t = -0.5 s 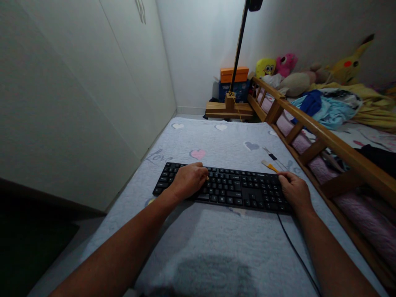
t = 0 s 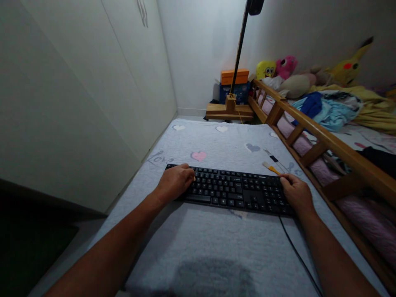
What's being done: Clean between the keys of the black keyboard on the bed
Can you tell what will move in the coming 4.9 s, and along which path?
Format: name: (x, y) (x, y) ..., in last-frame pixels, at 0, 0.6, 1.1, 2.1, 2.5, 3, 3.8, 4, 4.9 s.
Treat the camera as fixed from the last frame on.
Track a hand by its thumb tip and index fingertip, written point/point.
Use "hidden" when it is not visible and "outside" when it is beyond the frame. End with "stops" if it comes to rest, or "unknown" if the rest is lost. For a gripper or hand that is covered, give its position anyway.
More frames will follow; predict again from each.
small orange cleaning tool: (194, 178) (176, 177) (171, 176) (177, 177) (169, 176) (163, 174) (170, 171) (164, 169) (171, 171)
left hand: (193, 177)/(192, 180) (176, 176)/(175, 179) (172, 176)/(170, 178) (178, 176)/(177, 179) (169, 176)/(167, 178) (162, 173)/(162, 174) (169, 169)/(169, 172) (164, 168)/(164, 171) (170, 169)/(169, 172)

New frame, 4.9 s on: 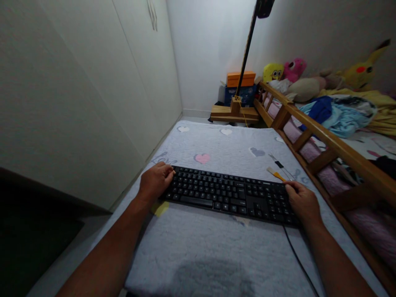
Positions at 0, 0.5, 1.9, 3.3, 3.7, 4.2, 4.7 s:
small orange cleaning tool: (174, 172) (189, 176) (196, 176) (211, 179) (201, 175) (209, 176) (219, 176)
left hand: (173, 171)/(173, 174) (188, 175)/(188, 179) (194, 175)/(194, 178) (211, 177)/(209, 182) (199, 174)/(198, 178) (189, 173)/(187, 178) (218, 175)/(217, 178)

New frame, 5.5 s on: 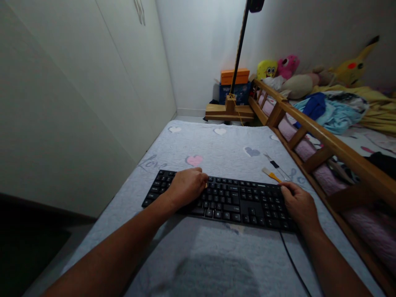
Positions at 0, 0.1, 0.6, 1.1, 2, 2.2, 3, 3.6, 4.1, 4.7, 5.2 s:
small orange cleaning tool: (206, 186) (203, 185) (196, 184) (203, 185) (215, 186) (212, 186) (216, 186) (219, 186) (207, 184) (190, 181) (183, 181)
left hand: (204, 182)/(200, 187) (201, 181)/(198, 186) (193, 180)/(192, 184) (183, 181)/(184, 183) (215, 183)/(212, 188) (210, 183)/(207, 188) (234, 186)/(231, 190) (218, 184)/(214, 188) (206, 182)/(203, 186) (189, 180)/(188, 183) (182, 179)/(180, 182)

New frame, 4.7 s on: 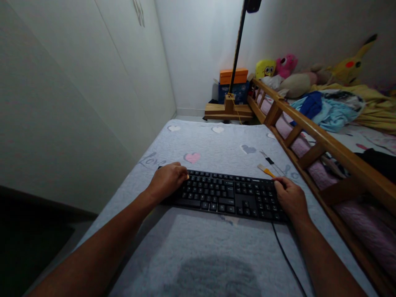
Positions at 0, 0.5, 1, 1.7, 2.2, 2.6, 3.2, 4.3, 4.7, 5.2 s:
small orange cleaning tool: (187, 177) (181, 176) (168, 174) (154, 172) (157, 171) (153, 166) (153, 164) (234, 177) (228, 176) (213, 173)
left hand: (186, 175)/(185, 178) (180, 174)/(178, 177) (167, 173)/(167, 177) (153, 172)/(153, 175) (156, 170)/(157, 173) (151, 165)/(152, 168) (151, 164)/(152, 166) (233, 175)/(232, 178) (227, 175)/(225, 177) (212, 171)/(210, 174)

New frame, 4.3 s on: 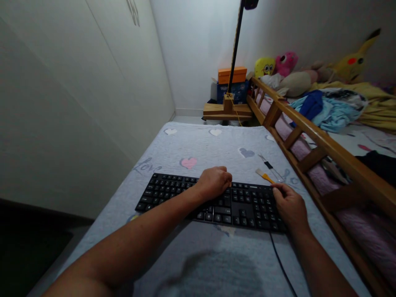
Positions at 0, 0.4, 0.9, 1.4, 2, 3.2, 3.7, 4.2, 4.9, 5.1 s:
small orange cleaning tool: (231, 185) (225, 184) (209, 180) (210, 181) (212, 183) (182, 179) (172, 179) (159, 178) (154, 174) (154, 175)
left hand: (229, 183)/(228, 185) (224, 182)/(222, 184) (208, 179)/(207, 181) (198, 176)/(197, 179) (210, 180)/(209, 183) (179, 178)/(180, 180) (171, 178)/(171, 180) (158, 177)/(158, 180) (151, 174)/(152, 176) (153, 175)/(153, 177)

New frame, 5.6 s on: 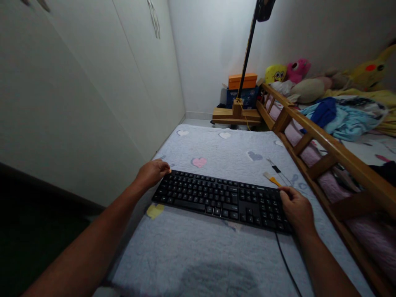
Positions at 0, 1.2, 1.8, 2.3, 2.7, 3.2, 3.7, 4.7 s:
small orange cleaning tool: (170, 171) (183, 174) (181, 173) (184, 174) (175, 172) (181, 173) (176, 171) (183, 174)
left hand: (169, 170)/(169, 173) (182, 172)/(182, 174) (181, 172)/(180, 174) (183, 173)/(183, 175) (174, 171)/(174, 173) (180, 172)/(180, 174) (176, 170)/(176, 172) (182, 172)/(182, 174)

